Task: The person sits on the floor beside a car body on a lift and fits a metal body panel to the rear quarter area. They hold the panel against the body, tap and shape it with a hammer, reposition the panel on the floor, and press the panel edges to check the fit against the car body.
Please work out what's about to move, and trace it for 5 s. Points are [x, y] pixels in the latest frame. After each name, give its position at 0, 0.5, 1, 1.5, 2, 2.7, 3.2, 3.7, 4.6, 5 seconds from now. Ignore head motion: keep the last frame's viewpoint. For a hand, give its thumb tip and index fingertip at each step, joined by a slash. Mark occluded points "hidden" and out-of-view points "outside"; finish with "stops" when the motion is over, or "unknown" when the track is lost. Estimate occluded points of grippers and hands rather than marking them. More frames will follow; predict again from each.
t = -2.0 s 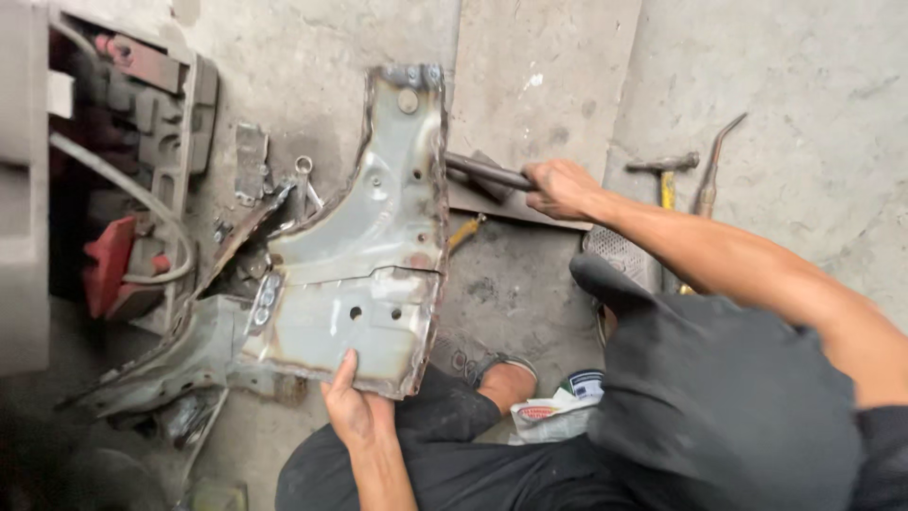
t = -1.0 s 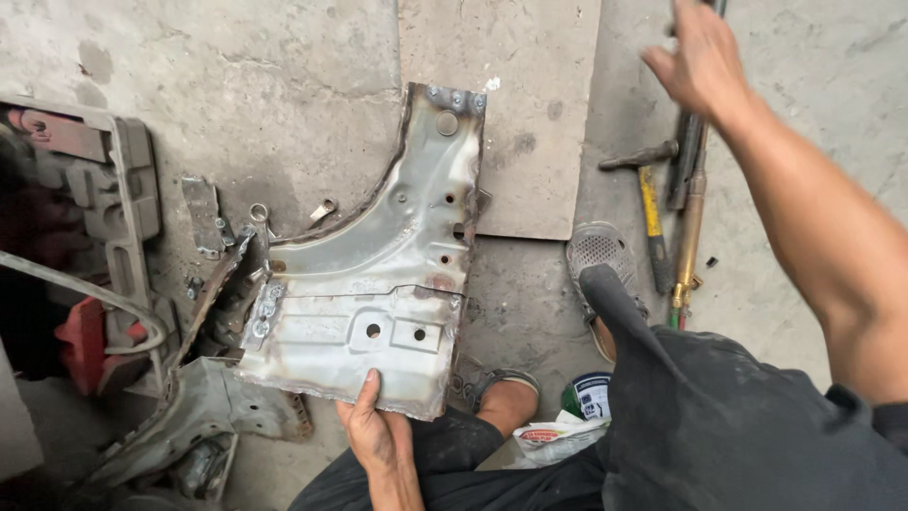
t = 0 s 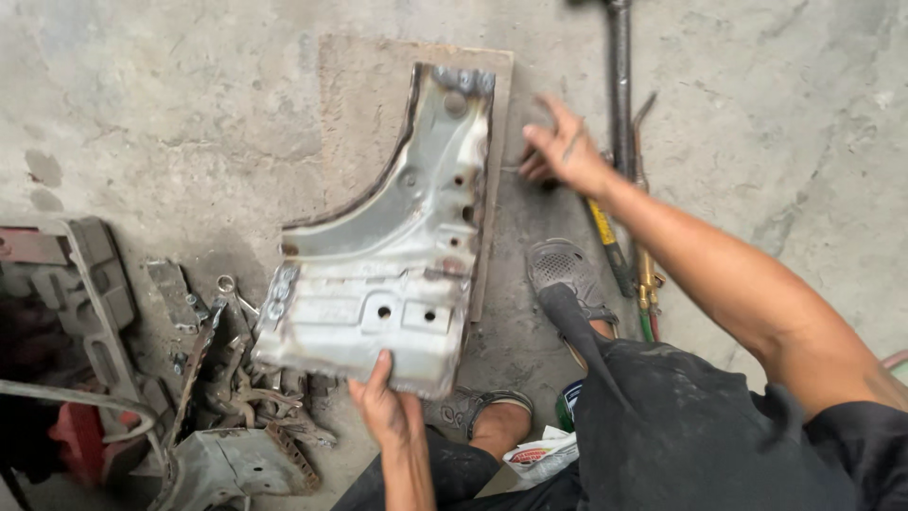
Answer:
curved gray metal body panel: [400, 244] [433, 208] [419, 205] [414, 194] [407, 192] [406, 188] [414, 191] [411, 181] [413, 182] [404, 189]
large ball-peen hammer with metal handle: [621, 85] [621, 85] [621, 85] [629, 88] [641, 90] [589, 96] [595, 83] [583, 85] [584, 70] [600, 93]
left hand: [387, 354]/[361, 334] [392, 313]/[386, 294] [396, 293]/[381, 280] [388, 288]/[370, 270] [383, 283]/[364, 268] [387, 281]/[367, 267] [395, 277]/[376, 270] [396, 273]/[381, 271] [397, 272]/[376, 262] [391, 282]/[370, 267]
right hand: [518, 131]/[525, 92] [494, 181]/[487, 169] [577, 122]/[582, 103] [606, 99]/[617, 87] [621, 144]/[634, 121] [603, 140]/[611, 121] [605, 129]/[618, 106] [596, 124]/[612, 111] [595, 122]/[610, 112] [597, 131]/[610, 122]

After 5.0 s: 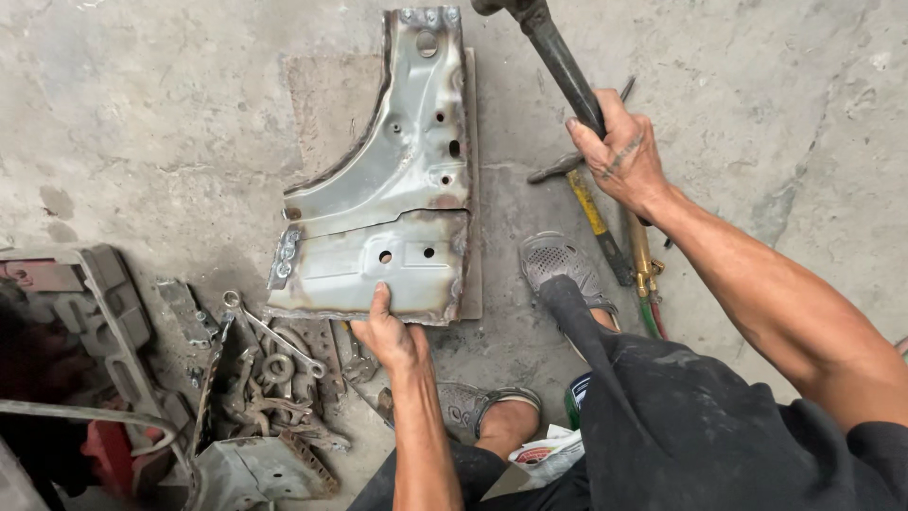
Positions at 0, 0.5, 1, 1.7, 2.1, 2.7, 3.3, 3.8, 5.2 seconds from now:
curved gray metal body panel: [390, 194] [398, 196] [398, 194] [393, 197] [402, 189] [402, 194] [393, 204] [304, 307] [342, 439]
large ball-peen hammer with metal handle: [570, 82] [548, 89] [643, 41] [593, 79] [581, 88] [596, 48] [616, 83] [589, 120] [589, 120]
left hand: [383, 287]/[363, 274] [390, 289]/[374, 287] [391, 286]/[374, 279] [392, 292]/[374, 279] [394, 285]/[379, 277] [393, 284]/[381, 283] [385, 307]/[376, 288] [355, 392]/[370, 347] outside
right hand: [572, 121]/[585, 111] [557, 124]/[572, 112] [606, 85]/[629, 68] [585, 113]/[599, 116] [578, 124]/[591, 119] [571, 92]/[594, 75] [589, 107]/[604, 73] [346, 340]/[339, 290] [307, 262]/[265, 128]

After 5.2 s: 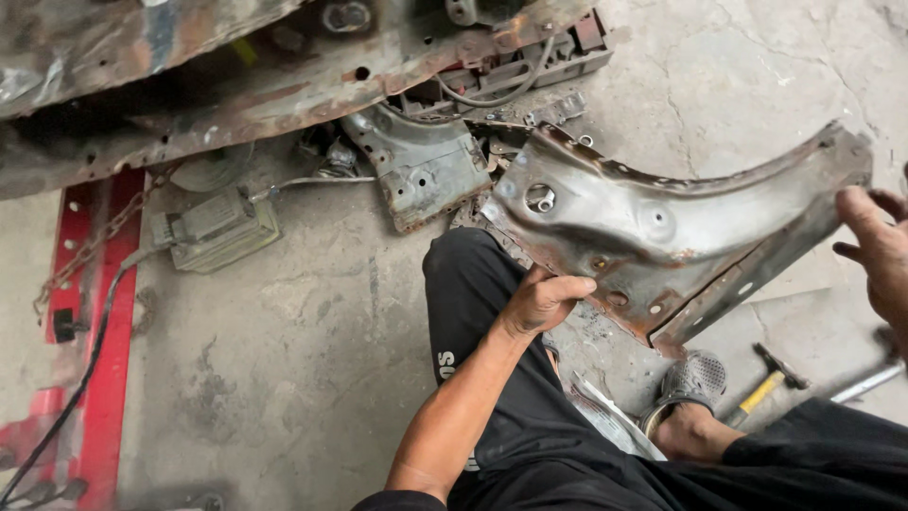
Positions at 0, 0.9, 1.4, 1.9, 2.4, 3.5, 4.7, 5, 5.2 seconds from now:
curved gray metal body panel: [688, 234] [668, 25] outside outside outside outside outside outside outside
left hand: [585, 286]/[600, 241] [523, 120]/[533, 112] [486, 31]/[520, 68] [466, 41]/[492, 72] [336, 31]/[326, 49] [358, 57]/[328, 84] [376, 51]/[355, 75] [373, 54]/[359, 61] [375, 61]/[351, 76]
right hand: [846, 202]/[896, 177] outside unknown

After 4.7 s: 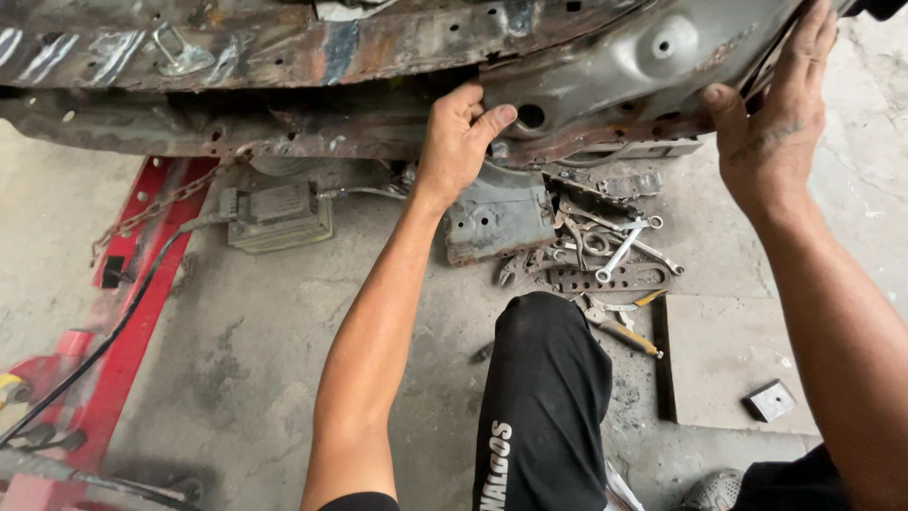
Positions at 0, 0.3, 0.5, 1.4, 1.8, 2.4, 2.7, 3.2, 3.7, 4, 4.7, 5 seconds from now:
curved gray metal body panel: [702, 43] [721, 20] [715, 24] [705, 18] [698, 24] [705, 11] [714, 6] [694, 4] outside outside [689, 13] [679, 22]
left hand: [513, 109]/[484, 125] [512, 111]/[494, 114] [508, 117]/[481, 125] [496, 119]/[491, 85] [502, 124]/[477, 111] [493, 116]/[454, 129] [505, 116]/[476, 113] [474, 107]/[445, 127] [474, 103]/[444, 123] [480, 101]/[444, 126] [486, 108]/[468, 110] [485, 106]/[450, 126]
right hand: [718, 111]/[824, 29] [701, 95]/[817, 17] [698, 98]/[817, 22] [690, 105]/[811, 23] [678, 97]/[810, 17] [677, 94]/[804, 10] [677, 92]/[802, 8] [674, 97]/outside [682, 93]/outside [683, 93]/outside [671, 100]/outside [671, 104]/[787, 5]

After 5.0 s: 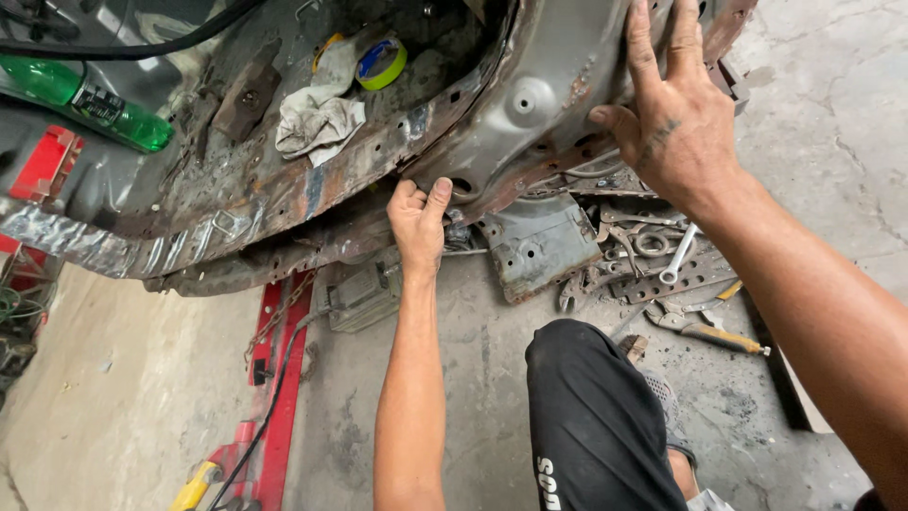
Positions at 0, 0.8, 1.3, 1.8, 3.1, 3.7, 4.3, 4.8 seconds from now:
curved gray metal body panel: [570, 54] [592, 21] [596, 11] [591, 13] [587, 21] [593, 10] stops
left hand: [444, 180]/[426, 204] [448, 176]/[443, 184] [447, 170]/[444, 169] [454, 170]/[447, 171] [442, 175]/[437, 151] [451, 167]/[439, 150] [446, 169]/[438, 177] [433, 166]/[427, 146]
right hand: [601, 118]/[648, 7] [607, 98]/outside [612, 93]/outside [611, 88]/outside [618, 88]/outside [609, 85]/outside [613, 90]/outside [598, 106]/outside

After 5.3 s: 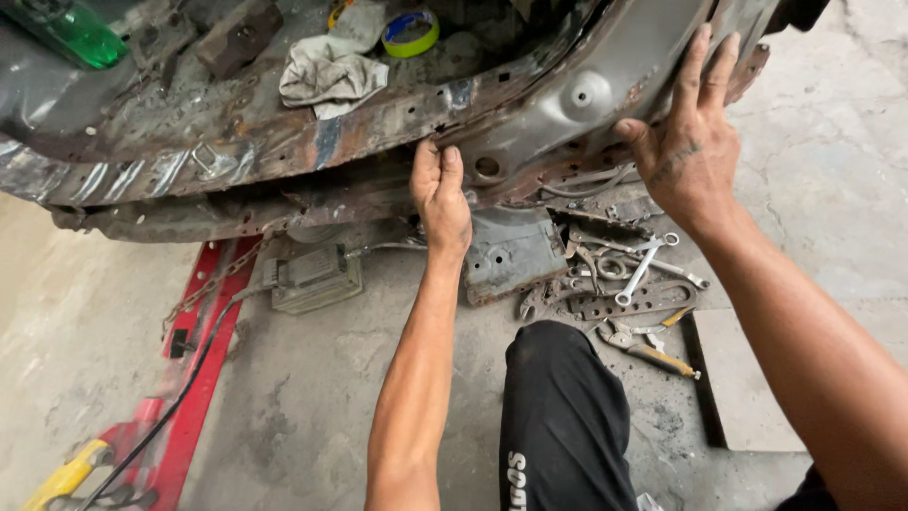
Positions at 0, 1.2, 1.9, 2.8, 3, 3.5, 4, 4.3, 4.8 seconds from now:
curved gray metal body panel: [636, 60] [614, 92] [659, 17] [664, 20] stops
left hand: [451, 150]/[457, 137] [434, 170]/[439, 135] [474, 159]/[471, 123] stops
right hand: [622, 129]/[716, 43] [627, 138]/[688, 85] [638, 109]/[733, 24] stops

